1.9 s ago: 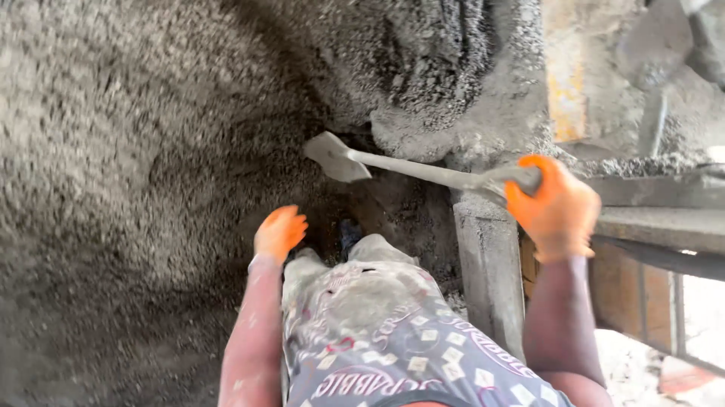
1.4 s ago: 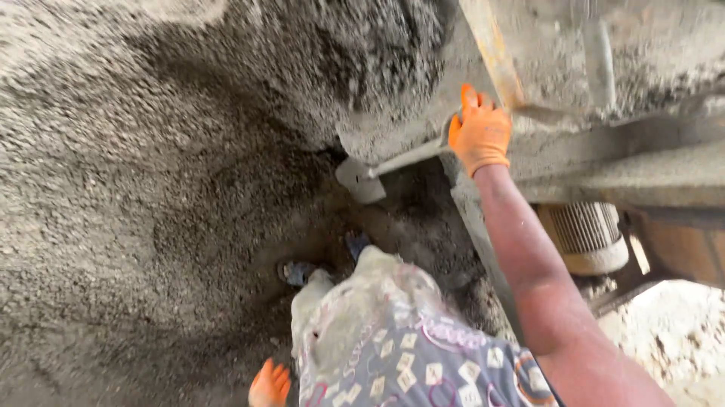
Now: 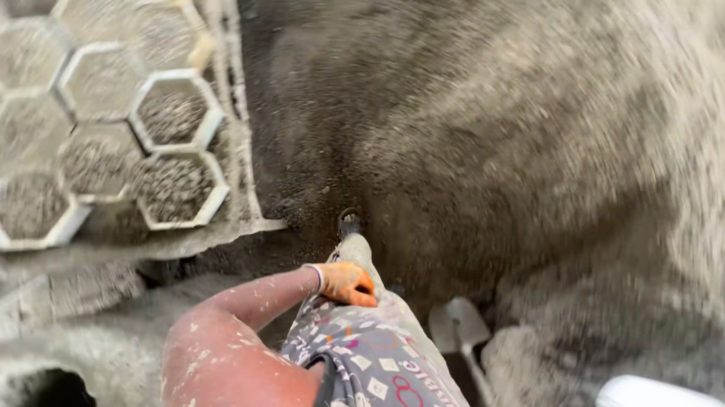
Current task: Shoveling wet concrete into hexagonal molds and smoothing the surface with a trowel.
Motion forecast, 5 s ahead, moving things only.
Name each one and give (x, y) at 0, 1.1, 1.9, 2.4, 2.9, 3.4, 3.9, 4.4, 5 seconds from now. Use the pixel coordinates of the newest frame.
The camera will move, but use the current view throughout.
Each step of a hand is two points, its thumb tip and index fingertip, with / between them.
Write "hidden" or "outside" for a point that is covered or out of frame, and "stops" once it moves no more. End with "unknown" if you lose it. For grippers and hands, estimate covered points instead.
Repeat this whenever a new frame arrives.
metal trowel: hidden (338, 69) outside outside outside outside outside outside outside
left hand: (375, 303)/(372, 297) (239, 152)/(243, 159) outside outside outside outside outside outside outside

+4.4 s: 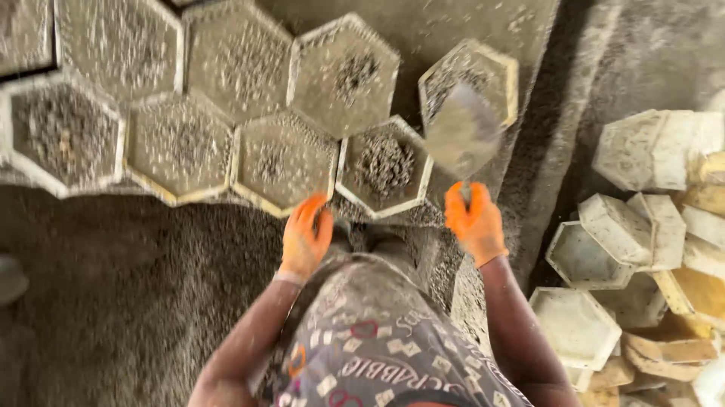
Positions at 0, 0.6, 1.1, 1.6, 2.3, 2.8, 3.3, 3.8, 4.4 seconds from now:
metal trowel: (464, 138) (464, 104) (523, 97) (489, 99) (287, 233) (494, 115) (464, 139) (398, 214) (396, 231)
left hand: (328, 213)/(324, 197) (339, 233)/(339, 220) (334, 233)/(331, 218) (460, 120)/(450, 88) (267, 256)/(246, 243) (273, 264)/(266, 261) (330, 228)/(324, 217) (348, 207)/(339, 196) (346, 210)/(346, 210)
right hand: (444, 196)/(452, 194) (473, 142)/(488, 148) (501, 141)/(512, 147) (465, 140)/(475, 148) (339, 249)/(349, 241) (494, 156)/(491, 167) (455, 178)/(463, 183) (412, 250)/(422, 257) (421, 254)/(423, 263)

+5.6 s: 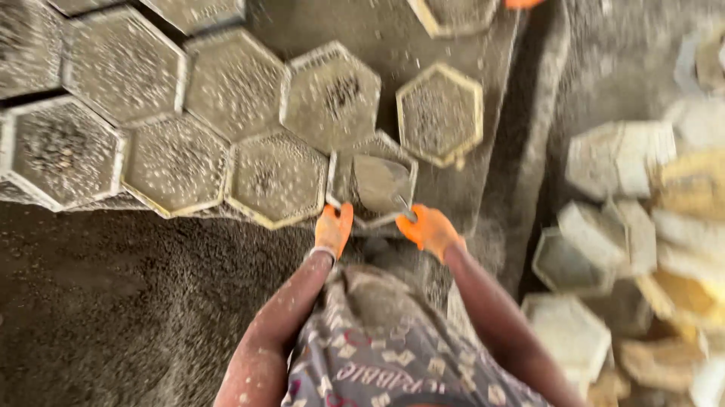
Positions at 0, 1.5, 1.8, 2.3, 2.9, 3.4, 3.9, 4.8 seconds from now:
metal trowel: (382, 185) (474, 106) (443, 110) (446, 108) (403, 138) (343, 72) (332, 97) (322, 119)
white hexagonal mold: (372, 179) (426, 113) (434, 111) stops
left hand: (348, 202)/(340, 206) (414, 143)/(415, 151) (396, 189)/(398, 193) (381, 207)/(377, 204) (336, 166)/(315, 149) (333, 110)/(303, 89) (324, 106)/(300, 87) (334, 358)/(329, 364)
right hand: (396, 217)/(407, 221) (483, 150)/(481, 148) (451, 148)/(456, 159) (459, 147)/(467, 157) (413, 185)/(418, 183) (340, 121)/(353, 117) (330, 151)/(337, 151) (350, 162)/(361, 159)

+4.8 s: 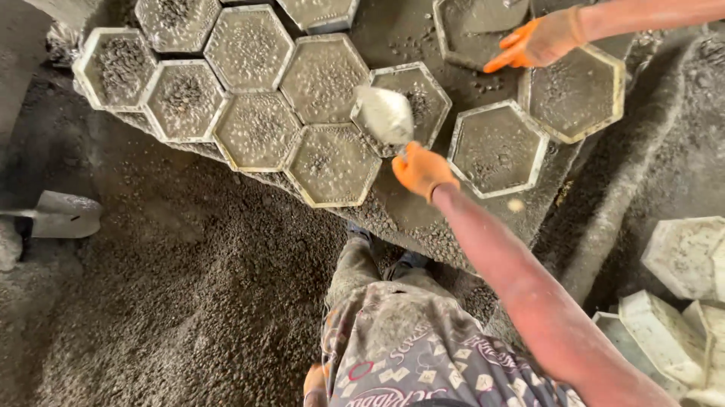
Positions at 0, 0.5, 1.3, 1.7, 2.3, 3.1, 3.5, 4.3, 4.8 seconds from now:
metal trowel: (386, 116) (422, 109) (397, 117) (415, 120) (405, 119) (530, 189) (528, 193) (505, 130) (438, 60)
cream hexagonal mold: (332, 165) (332, 165) (332, 165) (332, 165) (338, 161) (438, 193) (438, 192) (418, 170) (418, 170)
white hexagonal mold: (406, 107) (406, 107) (406, 107) (406, 107) (406, 107) (406, 107) (406, 107) (450, 72) (462, 71)
left hand: (332, 358)/(325, 363) (312, 314)/(307, 317) (316, 299)/(310, 301) (318, 300)/(311, 303) (314, 185)/(306, 186) (405, 191)/(398, 178) (400, 179)/(394, 173) (420, 97)/(417, 104) (395, 194)/(385, 188)
right hand: (400, 161)/(412, 163) (432, 146)/(444, 143) (416, 149)/(431, 146) (425, 151)/(438, 145) (410, 171)/(415, 176) (518, 228)/(516, 234) (511, 230)/(513, 232) (482, 173)/(485, 174) (431, 90)/(433, 101)

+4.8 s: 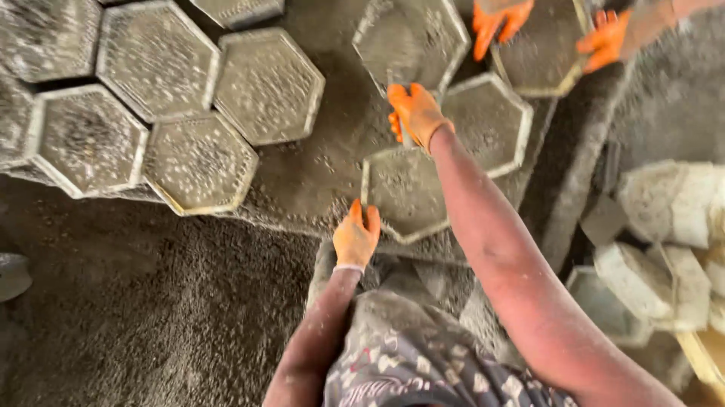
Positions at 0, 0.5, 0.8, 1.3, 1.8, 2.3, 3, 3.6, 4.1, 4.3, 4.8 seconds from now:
metal trowel: (395, 57) (462, 166) (447, 141) (400, 186) (261, 359) (326, 69) (297, 87) (230, 214) (276, 117) (281, 82) (207, 126)
left hand: (372, 212)/(359, 205) (345, 153)/(332, 144) (392, 192)/(374, 170) (395, 192)/(381, 173) outside (274, 175)/(246, 159) (278, 102)/(254, 85) (198, 217)/(184, 211) (213, 297)/(199, 294) (235, 203)/(208, 191) (214, 165)/(182, 158)
right hand: (393, 95)/(396, 105) (462, 213)/(463, 208) (451, 188)/(462, 183) (401, 238)/(411, 231) (330, 363)/(327, 340) (341, 129)/(352, 125) (298, 142)/(311, 133) (261, 257)/(269, 245) (290, 176)/(309, 176) (300, 142)/(314, 135) (237, 178)/(247, 165)

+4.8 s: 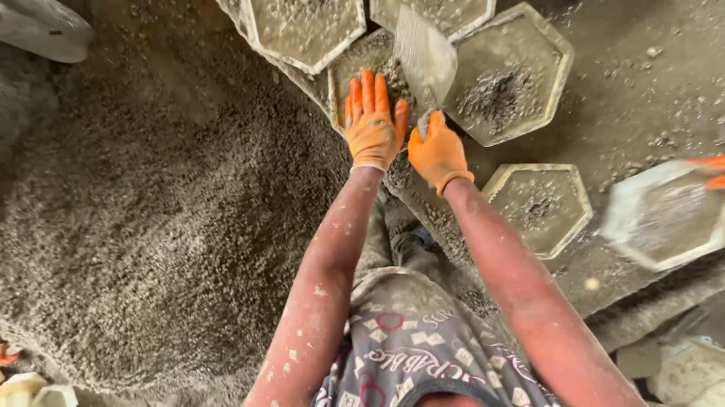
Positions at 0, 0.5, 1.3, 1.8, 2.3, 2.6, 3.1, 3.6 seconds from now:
metal trowel: (425, 66) (313, 149) outside (382, 25) (318, 7) outside outside (478, 17)
left hand: (401, 106)/(377, 78) (318, 162)/(298, 145) outside (367, 11)/outside (230, 123)/(205, 101) outside (315, 33)/(298, 5) (319, 95)/(300, 77)
right hand: (413, 134)/(426, 125) (339, 231)/(345, 223) (461, 13)/(474, 9) (369, 104)/(381, 101) (343, 90)/(352, 86) outside (336, 67)/(349, 60) (448, 94)/(456, 91)

